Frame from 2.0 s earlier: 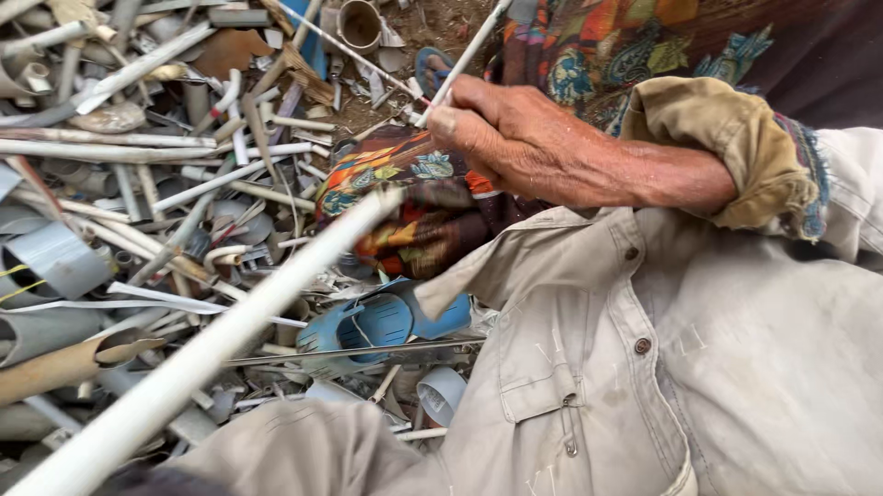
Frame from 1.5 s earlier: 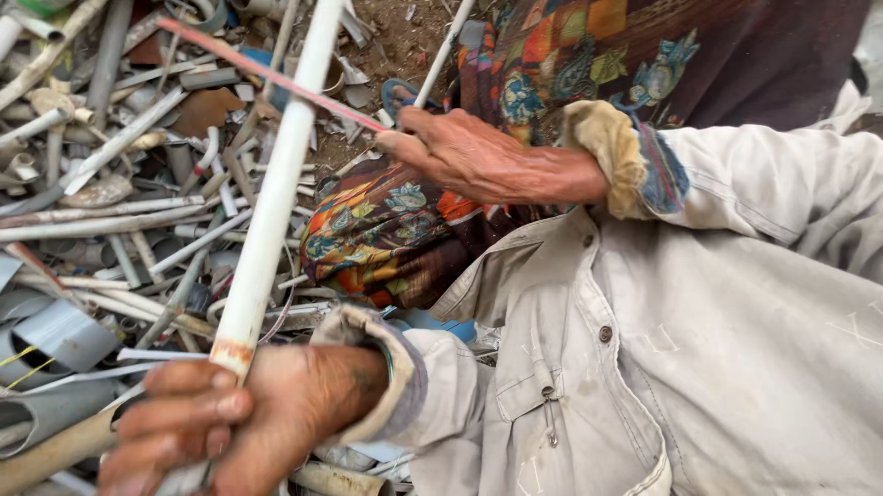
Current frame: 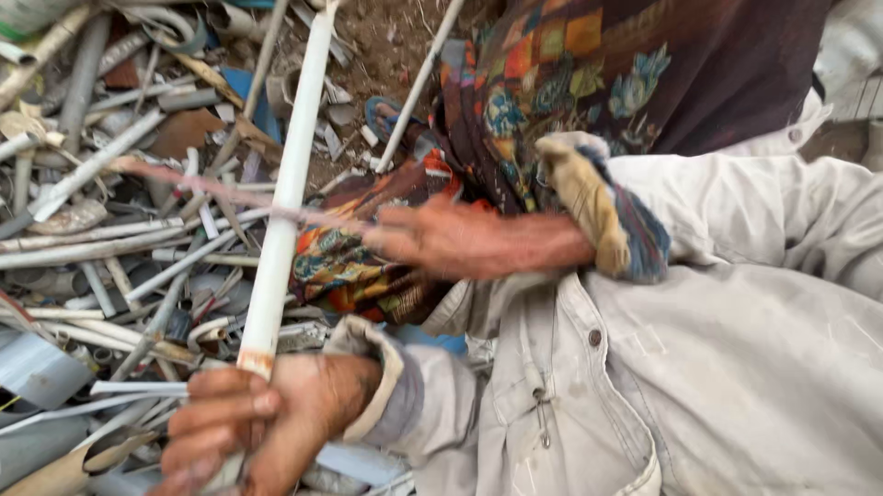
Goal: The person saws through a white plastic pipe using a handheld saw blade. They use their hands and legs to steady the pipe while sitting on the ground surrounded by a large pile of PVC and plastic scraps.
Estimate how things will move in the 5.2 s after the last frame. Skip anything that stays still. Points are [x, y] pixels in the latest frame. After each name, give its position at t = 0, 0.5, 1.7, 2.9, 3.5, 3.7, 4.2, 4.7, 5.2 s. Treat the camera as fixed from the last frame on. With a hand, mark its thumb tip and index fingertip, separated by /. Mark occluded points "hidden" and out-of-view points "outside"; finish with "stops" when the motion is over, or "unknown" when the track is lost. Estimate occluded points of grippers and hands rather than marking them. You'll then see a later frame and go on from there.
long white plastic pipe with a rust ring: [262, 324] [274, 340] [298, 326] [254, 349] [190, 263] [171, 218] [162, 179] [172, 189] [152, 202]
red saw blade with a wooden handle: [269, 204] [278, 175] [292, 203] [325, 168] [297, 93] [310, 87] [311, 51] [308, 63] [304, 47]
left hand: outside/[217, 462] outside/[218, 468] [224, 424]/[261, 370] [203, 357]/[252, 330] [129, 256]/[188, 245] [146, 178]/[199, 183] [117, 151]/[173, 156] [141, 148]/[197, 152] [107, 176]/[166, 175]
right hand: [383, 238]/[397, 242] [385, 223]/[371, 216] [390, 215]/[413, 220] [375, 178]/[379, 194] [328, 115]/[361, 141] [352, 109]/[380, 139] [359, 66]/[389, 99] [360, 78]/[389, 110] [341, 37]/[385, 73]

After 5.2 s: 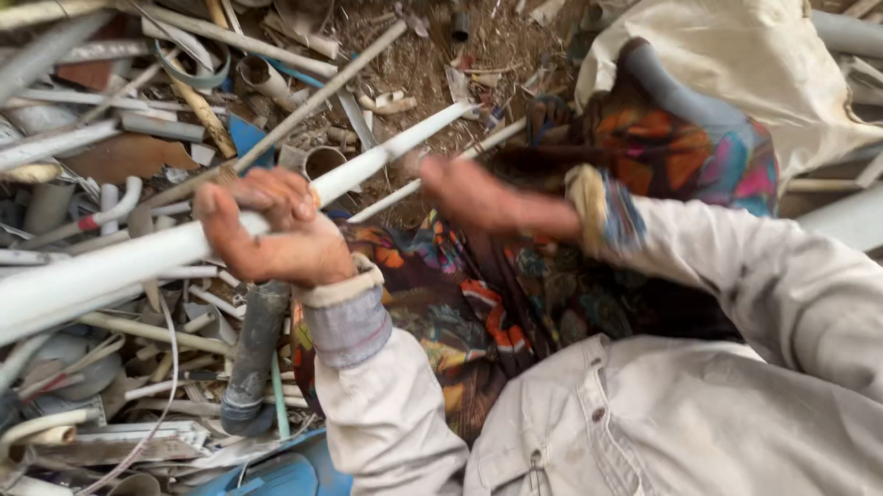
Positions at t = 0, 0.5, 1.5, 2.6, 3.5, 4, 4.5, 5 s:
long white plastic pipe with a rust ring: [235, 227] [239, 236] [252, 221] [240, 203] [344, 78] [563, 27] outside hidden
red saw blade with a wooden handle: [379, 145] [327, 142] [305, 144] [363, 83] [307, 45] [487, 108] outside hidden
left hand: [214, 193]/[255, 208] [203, 207]/[245, 219] [207, 204]/[249, 216] [76, 227]/[175, 217] [143, 106]/[207, 117] unknown
right hand: [418, 151]/[432, 187] [385, 187]/[411, 216] [380, 194]/[394, 222] [405, 148]/[420, 167] [421, 136]/[428, 104] [499, 138]/[497, 84] [779, 108]/[792, 87] outside

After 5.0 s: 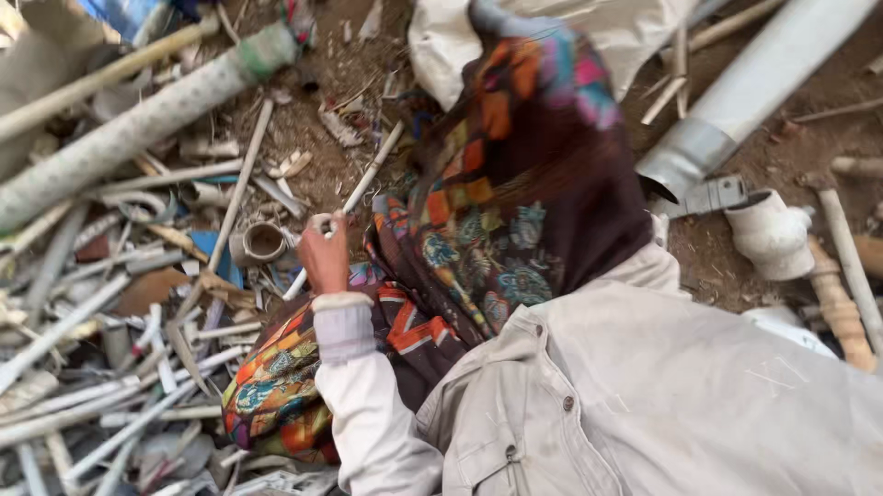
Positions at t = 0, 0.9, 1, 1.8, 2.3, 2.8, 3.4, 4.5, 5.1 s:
red saw blade with a wooden handle: hidden hidden hidden [396, 373] [449, 482] [371, 342] [408, 293] [316, 302] [313, 283]
thin white plastic pipe with orange and green marks: [352, 203] [362, 286] [342, 299] [416, 403] [422, 418] [422, 390] [435, 390] [351, 346] [348, 341]
left hand: [335, 217]/[326, 223] [347, 311]/[340, 303] [337, 317]/[330, 305] [464, 456]/[461, 456] [472, 460]/[476, 454] [493, 458]/[490, 455] [478, 445]/[456, 449] [376, 362]/[353, 359] [362, 369]/[346, 352]
right hand: [574, 50]/[583, 30] [670, 121]/[675, 123] [660, 133]/[657, 126] [449, 368]/[463, 347] [480, 434]/[477, 405] [422, 325]/[433, 309] [401, 324]/[401, 324] [304, 327]/[309, 336] [296, 295]/[303, 315]

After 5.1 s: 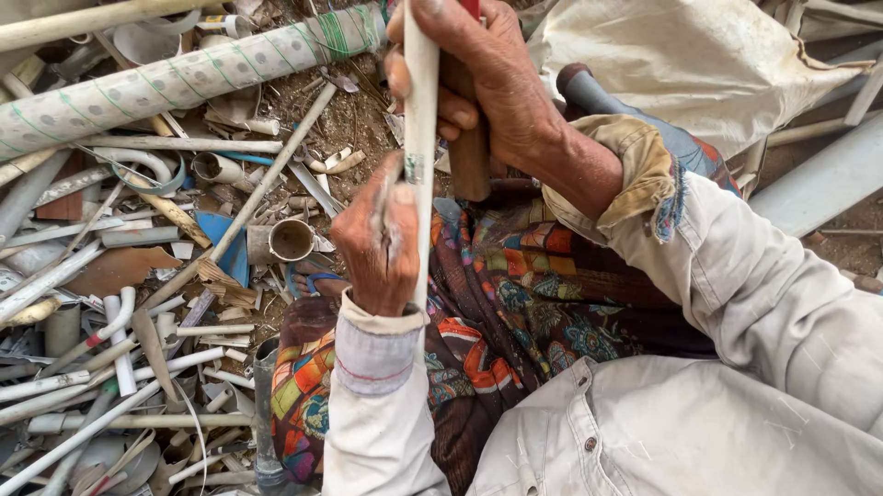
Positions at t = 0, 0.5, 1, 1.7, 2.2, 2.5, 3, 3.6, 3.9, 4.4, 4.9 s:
red saw blade with a wooden handle: [465, 14] [452, 21] [449, 25] [467, 121] [356, 249] [385, 286] [370, 294] [378, 267] [435, 251] [381, 309] [395, 260]
thin white plastic pipe with orange and green marks: [419, 138] [420, 144] [417, 138] [401, 159] [347, 285] [387, 315] [393, 310] [402, 325] [432, 331] [441, 338] [444, 338]
left hand: [402, 184]/[395, 149] [427, 185]/[406, 157] [422, 180]/[399, 154] [427, 213]/[400, 172] [392, 308]/[348, 280] [428, 346]/[419, 347] [431, 342]/[401, 321] [442, 360]/[412, 337] [462, 369]/[435, 335] [469, 387]/[452, 353] [472, 392]/[452, 360]
right hand: [438, 4]/[401, 49] [414, 34]/[397, 65] [404, 42]/[390, 52] outside/[440, 38] [445, 290]/[476, 264] [448, 319]/[480, 294] [439, 329]/[463, 311] [444, 317]/[445, 297] [460, 304]/[462, 311] [472, 323]/[486, 316] [474, 299]/[481, 295]

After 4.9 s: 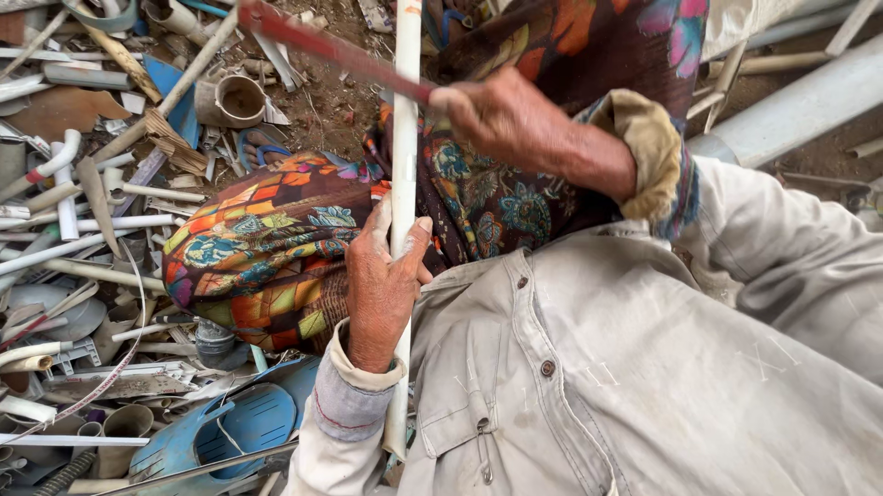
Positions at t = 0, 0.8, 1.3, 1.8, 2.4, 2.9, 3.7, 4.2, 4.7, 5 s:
red saw blade with a wooden handle: [359, 61] [344, 162] [499, 76] [447, 129] [446, 108] [451, 126] [437, 109] [447, 94] [401, 155] [367, 204]
thin white plastic pipe with orange and green marks: [404, 165] [400, 178] [457, 175] [410, 225] [412, 164] [409, 168] [433, 147] [427, 143] [393, 202] [351, 283]
left hand: [427, 223]/[410, 196] [423, 222]/[411, 195] [417, 245]/[407, 202] [378, 252]/[396, 233] [444, 210]/[457, 204] [483, 220]/[482, 221] [463, 185]/[485, 198] [475, 191]/[495, 178] [202, 204]/[248, 168] [13, 313]/outside
right hand: [443, 116]/[451, 134] [424, 184]/[434, 183] [494, 121]/[504, 120] [509, 204]/[501, 244] [533, 243]/[516, 246] [526, 267]/[504, 225] [503, 234]/[479, 177] [549, 160]/[543, 221] [512, 225]/[526, 279] [458, 231]/[496, 281]

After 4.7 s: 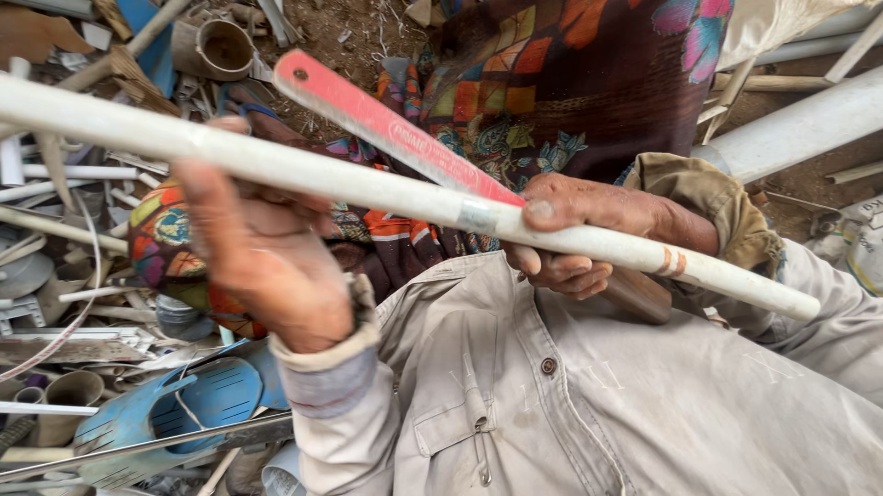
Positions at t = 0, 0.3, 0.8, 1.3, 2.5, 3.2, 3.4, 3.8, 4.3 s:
red saw blade with a wooden handle: [411, 142] [367, 189] outside outside [285, 60] [297, 52] [309, 52] [268, 49] [341, 61]
thin white plastic pipe with orange and green marks: [400, 193] [345, 272] [50, 103] [217, 8] [228, 29] [234, 33] [232, 23] [229, 40] [231, 39]
left hand: [189, 180]/[241, 141] outside outside outside outside/[201, 38] [150, 3]/[197, 44] outside/[214, 24] [169, 2]/[208, 42] [165, 9]/[203, 46]
right hand: [523, 227]/[530, 284] [462, 227]/[494, 280] [435, 57]/[422, 53] [323, 63]/[322, 25] [343, 142]/[351, 134] [336, 125]/[348, 118] [337, 133]/[341, 121] [333, 139]/[334, 123] [353, 122]/[349, 110]

